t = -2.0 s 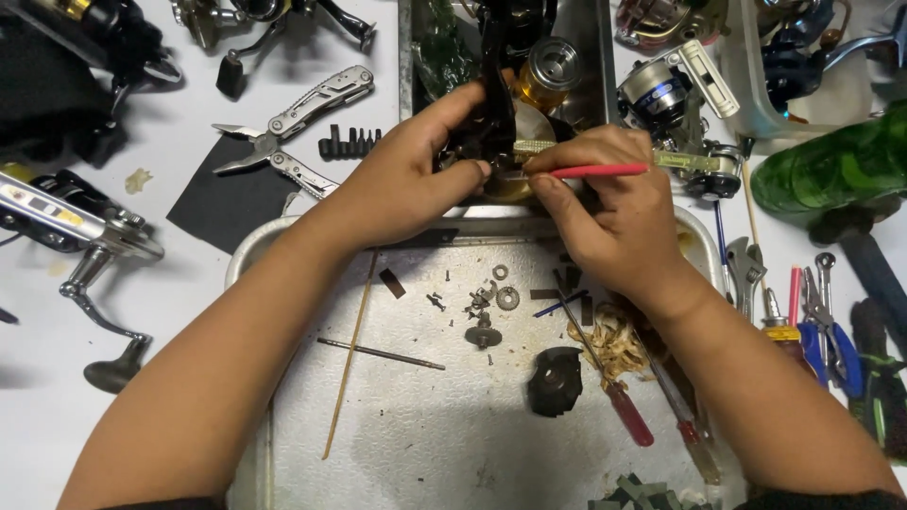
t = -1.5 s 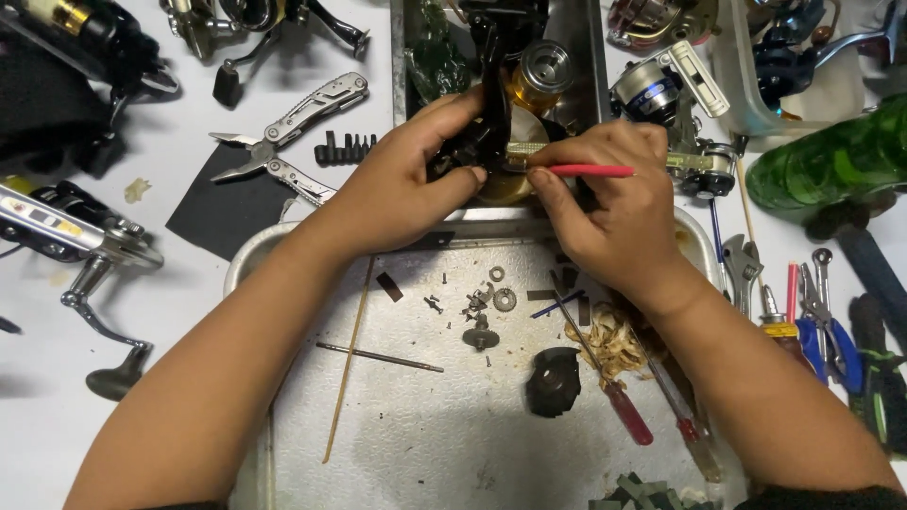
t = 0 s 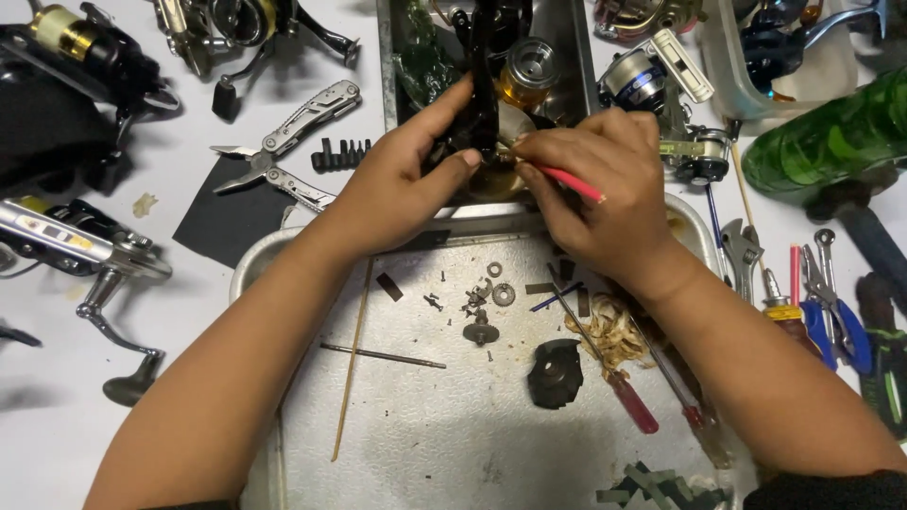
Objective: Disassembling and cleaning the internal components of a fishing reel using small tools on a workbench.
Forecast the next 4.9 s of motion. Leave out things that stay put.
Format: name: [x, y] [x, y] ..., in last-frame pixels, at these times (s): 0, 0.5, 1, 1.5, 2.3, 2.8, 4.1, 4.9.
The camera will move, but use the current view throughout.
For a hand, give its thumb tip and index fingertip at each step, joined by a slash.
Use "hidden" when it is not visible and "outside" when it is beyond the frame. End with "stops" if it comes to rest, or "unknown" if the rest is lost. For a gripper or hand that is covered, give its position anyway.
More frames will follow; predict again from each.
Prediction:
small red-handled brush: [556, 174] [572, 162] [577, 153] [543, 167] [546, 149] [553, 153] [576, 149] [575, 147]
left hand: [476, 156]/[467, 80] [472, 150]/[463, 73] [469, 149]/[462, 75] [463, 141]/[455, 68] [462, 144]/[458, 70] [459, 142]/[454, 72] [465, 150]/[473, 78] [465, 150]/[469, 82]
right hand: [518, 166]/[518, 152] [537, 161]/[531, 154] [542, 153]/[534, 145] [520, 180]/[516, 167] [531, 159]/[535, 148] [530, 163]/[533, 156] [535, 150]/[534, 139] [538, 150]/[539, 140]

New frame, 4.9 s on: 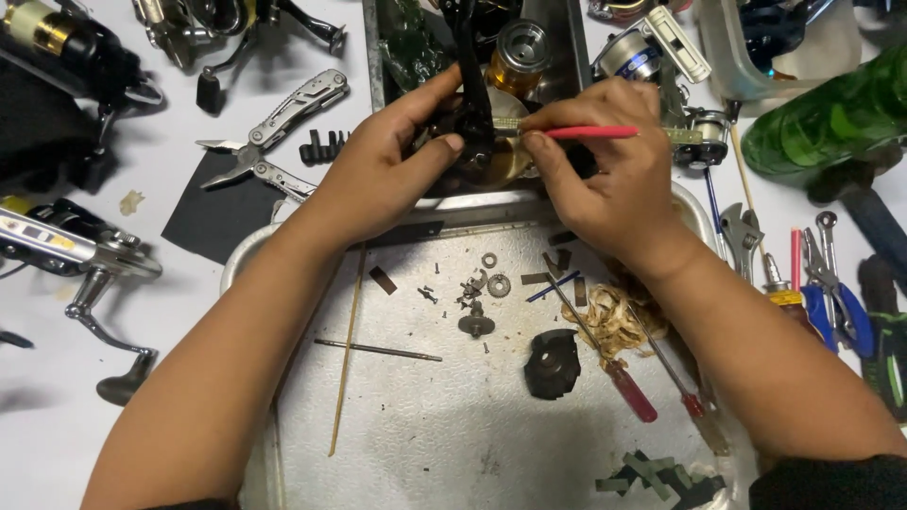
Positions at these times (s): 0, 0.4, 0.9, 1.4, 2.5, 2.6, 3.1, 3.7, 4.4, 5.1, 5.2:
small red-handled brush: [567, 133] [578, 137] [559, 146] [552, 158] [573, 130] [563, 133] [562, 135] [557, 143] [547, 167] [528, 179] [541, 168]
left hand: [455, 139]/[457, 68] [455, 140]/[458, 66] [455, 141]/[458, 66] [456, 142]/[456, 68] [459, 150]/[465, 70] [462, 152]/[468, 70] [461, 156]/[476, 70] [453, 141]/[460, 64] stops
right hand: [529, 137]/[530, 126] [531, 135]/[534, 125] [522, 145]/[523, 143] [503, 155]/[505, 145] [535, 134]/[531, 123] [530, 137]/[529, 126] [527, 139]/[525, 129] [521, 145]/[521, 139] [506, 171]/[506, 161] [487, 183]/[487, 168] [493, 170]/[494, 153]

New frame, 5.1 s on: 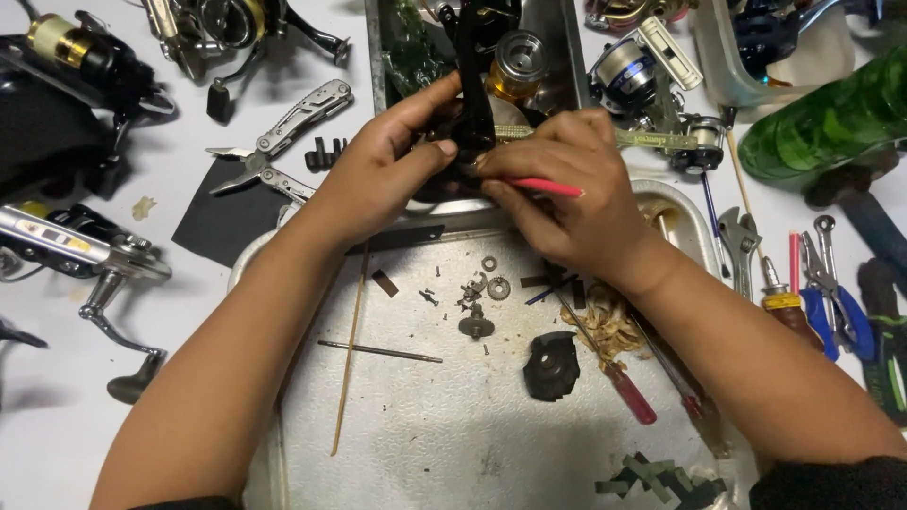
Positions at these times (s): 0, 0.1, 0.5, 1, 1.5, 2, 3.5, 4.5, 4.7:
small red-handled brush: [524, 183] [537, 172] [537, 165] [539, 176] [529, 158] [546, 152] [544, 165] [538, 167] [547, 164]
right hand: [484, 187]/[484, 172] [490, 174]/[491, 157] [502, 165]/[505, 159] [493, 176]/[498, 166] [510, 171]/[518, 155] [523, 159]/[528, 151] [500, 159]/[505, 149] [495, 178]/[497, 161] [506, 157]/[510, 149]

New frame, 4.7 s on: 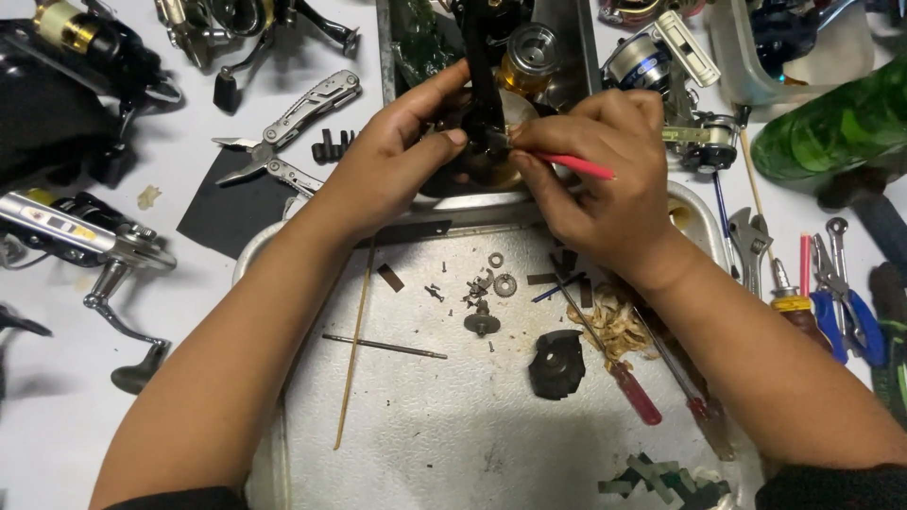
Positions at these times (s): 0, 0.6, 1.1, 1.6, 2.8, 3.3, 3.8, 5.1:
small red-handled brush: [558, 159] [551, 161] [541, 174] [541, 186] [540, 181] [528, 199] [533, 192] [558, 156]
right hand: [517, 151]/[521, 143] [507, 155]/[513, 147] [502, 166]/[497, 151] [494, 172]/[498, 154] [499, 162]/[499, 152] [488, 174]/[483, 161] [498, 178]/[495, 170] [522, 152]/[527, 142]

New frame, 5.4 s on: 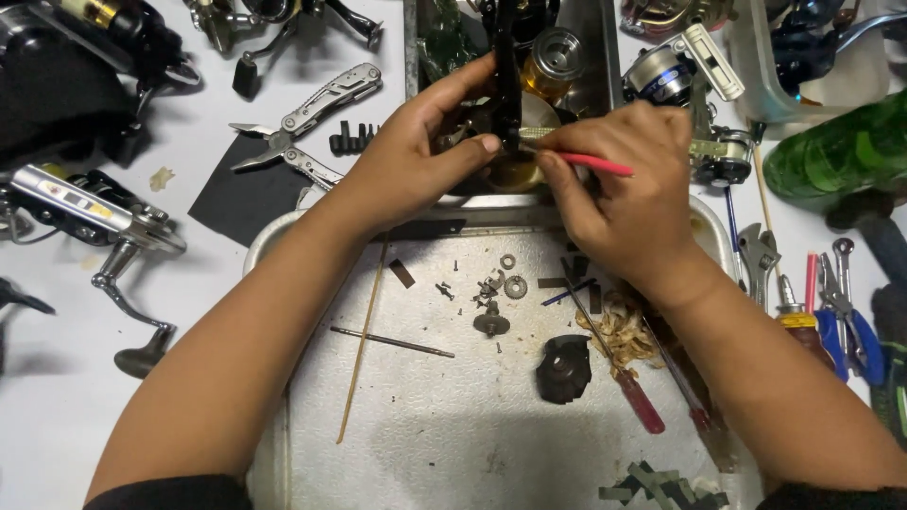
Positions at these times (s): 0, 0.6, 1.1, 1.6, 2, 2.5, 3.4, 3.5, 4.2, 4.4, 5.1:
black fishing reel body: [502, 111] [510, 127] [516, 130] [526, 138] [513, 135] [499, 116] [500, 104] [500, 103] [505, 96] stops
small red-handled brush: [572, 157] [582, 162] [597, 166] [603, 169] [597, 166] [576, 199] [573, 185] [586, 174] [564, 179] [576, 166] [563, 176]
left hand: [495, 143]/[492, 56] [495, 170]/[540, 94] [500, 170]/[552, 94] [500, 172]/[558, 104] [500, 170]/[545, 87] [500, 154]/[521, 71] [493, 149]/[510, 58] [494, 142]/[499, 53] [493, 123]/[479, 29] [493, 123]/[476, 28] [493, 124]/[473, 24]
right hand: [540, 155]/[542, 151] [548, 147]/[554, 152] [549, 157]/[557, 159] [569, 159]/[581, 175] [548, 157]/[555, 147] [530, 180]/[527, 168] [532, 180]/[527, 162] [544, 159]/[539, 138] [527, 178]/[524, 155] [540, 155]/[535, 131] [527, 178]/[524, 158]

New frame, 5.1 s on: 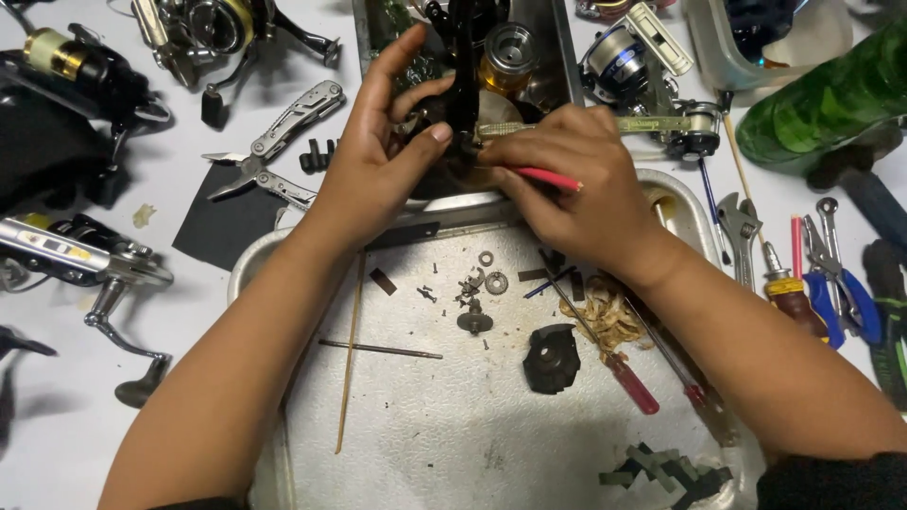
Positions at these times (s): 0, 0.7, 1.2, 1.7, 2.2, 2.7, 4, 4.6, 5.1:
black fishing reel body: [459, 102] [453, 101] [452, 102] [452, 102] [456, 106] [456, 109] [466, 124] [486, 134] [477, 126]
small red-handled brush: [524, 171] [577, 127] [532, 147] [570, 146] [531, 155] [533, 151] [556, 149] [551, 165] [546, 184]
left hand: [448, 129]/[417, 34] [434, 116]/[412, 31] [433, 119]/[412, 36] [431, 110]/[406, 32] [435, 111]/[402, 26] [436, 122]/[400, 27] [465, 156]/[444, 42] [473, 165]/[459, 57] [468, 159]/[446, 49]
right hand: [490, 177]/[484, 158] [546, 125]/[540, 128] [507, 160]/[513, 153] [535, 144]/[534, 139] [492, 154]/[493, 151] [492, 151]/[491, 141] [510, 145]/[512, 144] [507, 157]/[503, 144] [494, 178]/[495, 159]

